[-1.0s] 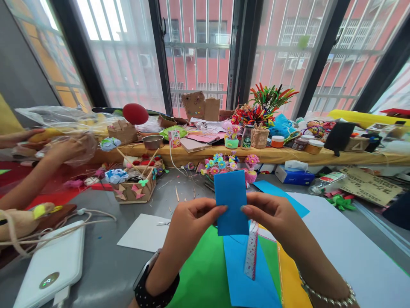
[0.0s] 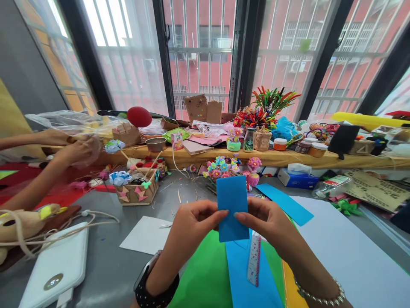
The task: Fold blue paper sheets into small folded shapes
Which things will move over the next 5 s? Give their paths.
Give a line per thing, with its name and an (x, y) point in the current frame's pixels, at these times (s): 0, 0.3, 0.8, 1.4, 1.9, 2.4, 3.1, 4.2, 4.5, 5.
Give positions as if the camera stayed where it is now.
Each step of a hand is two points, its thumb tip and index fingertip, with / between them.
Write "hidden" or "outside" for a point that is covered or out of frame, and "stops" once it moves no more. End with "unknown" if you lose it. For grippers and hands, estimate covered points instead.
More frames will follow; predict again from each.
small folded blue paper: (233, 209) (238, 212) (233, 207) (220, 197) (223, 205) (228, 204) (230, 217) (223, 215) (227, 217) (231, 237)
left hand: (229, 213)/(227, 223) (232, 214)/(229, 222) (228, 212)/(225, 220) (217, 204)/(215, 210) (225, 212)/(224, 213) (225, 213)/(223, 225) (223, 212)/(230, 217) (219, 212)/(225, 213) (224, 214)/(228, 215) (228, 225)/(234, 232)
right hand: (235, 215)/(235, 216) (235, 208)/(242, 214) (235, 214)/(240, 221) (250, 195)/(247, 217) (238, 211)/(236, 216) (241, 204)/(239, 210) (237, 218)/(232, 217) (259, 206)/(253, 207) (242, 212)/(240, 210) (239, 223)/(236, 227)

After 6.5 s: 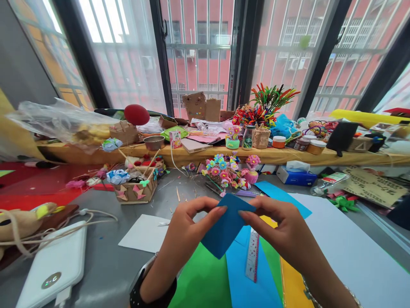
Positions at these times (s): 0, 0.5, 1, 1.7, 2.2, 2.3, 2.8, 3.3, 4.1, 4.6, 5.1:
small folded blue paper: (227, 224) (223, 236) (229, 250) (231, 238) (243, 213) (243, 215) (225, 236) (227, 235) (226, 228) (226, 222) (232, 224)
left hand: (226, 209)/(225, 215) (224, 208)/(226, 212) (237, 223)/(239, 232) (229, 218)/(234, 223) (217, 212)/(218, 219) (213, 212)/(213, 219) (226, 219)/(230, 224) (222, 221)/(224, 231) (223, 223)/(224, 213) (223, 220)/(227, 222) (226, 223)/(231, 224)
right hand: (240, 213)/(244, 221) (239, 216)/(240, 224) (239, 219)/(238, 224) (244, 210)/(244, 217) (262, 191)/(261, 198) (261, 191)/(261, 198) (239, 208)/(237, 214) (241, 212)/(241, 220) (242, 211)/(243, 218) (249, 217)/(242, 219) (240, 218)/(235, 222)

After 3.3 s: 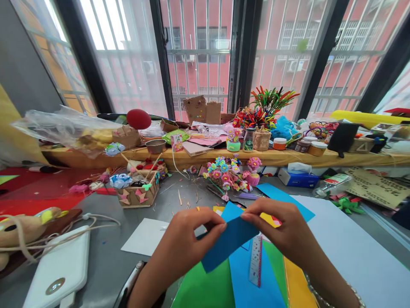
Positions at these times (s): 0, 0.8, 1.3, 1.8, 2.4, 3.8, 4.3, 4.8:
small folded blue paper: (229, 240) (229, 232) (229, 226) (235, 228) (235, 217) (240, 230) stops
left hand: (224, 226)/(226, 236) (226, 227)/(226, 217) (225, 224)/(230, 226) (229, 227)/(233, 228) (198, 209)/(204, 207) (236, 221)/(239, 231) (232, 217)/(235, 226) (237, 226)/(255, 218)
right hand: (243, 216)/(243, 224) (245, 215)/(246, 222) (251, 221)/(244, 223) (242, 222)/(237, 227) (256, 211)/(251, 215) (244, 207)/(247, 215) (249, 204)/(255, 220) (258, 198)/(258, 207)

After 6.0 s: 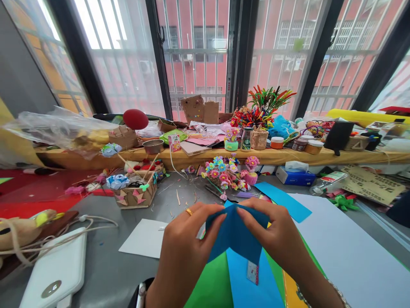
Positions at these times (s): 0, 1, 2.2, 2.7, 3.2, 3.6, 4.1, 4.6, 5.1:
small folded blue paper: (233, 231) (233, 227) (238, 228) (237, 228) (238, 229) (234, 245) (242, 261) (240, 263) (236, 258)
left hand: (222, 217)/(225, 211) (229, 224)/(229, 222) (231, 228)/(233, 217) (228, 229)/(231, 219) (230, 231)/(232, 219) (227, 225)/(233, 226) (230, 227)/(234, 232) (230, 227)/(240, 232) (227, 222)/(227, 208)
right hand: (239, 210)/(234, 216) (238, 217)/(229, 213) (240, 220)/(231, 221) (239, 220)/(231, 221) (238, 220)/(230, 221) (240, 223)/(235, 223) (241, 227)/(242, 230) (240, 233)/(243, 230) (240, 229)/(246, 227)

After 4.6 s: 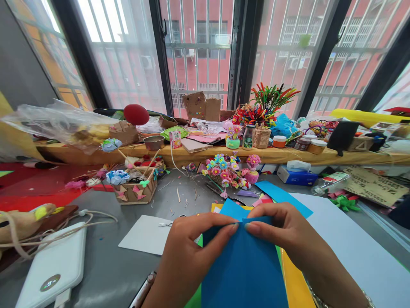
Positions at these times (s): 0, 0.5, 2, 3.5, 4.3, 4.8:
small folded blue paper: (243, 263) (239, 257) (239, 247) (240, 245) (238, 241) (241, 248)
left hand: (233, 225)/(243, 230) (230, 220)/(230, 206) (232, 213)/(211, 189) (235, 212)/(211, 199) (232, 213)/(208, 208) (231, 214)/(200, 216)
right hand: (243, 232)/(246, 229) (244, 228)/(249, 226) (243, 212)/(242, 215) (245, 214)/(243, 222) (241, 216)/(238, 216) (241, 215)/(238, 216)

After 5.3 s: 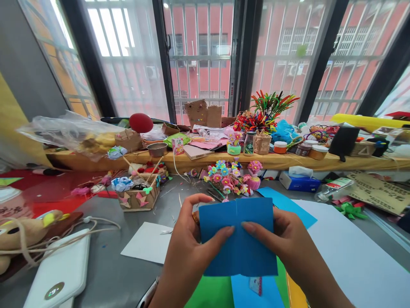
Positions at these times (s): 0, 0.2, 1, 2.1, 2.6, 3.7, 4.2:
small folded blue paper: (238, 237) (237, 237) (240, 236) (237, 230) (236, 229) (237, 221) (232, 213)

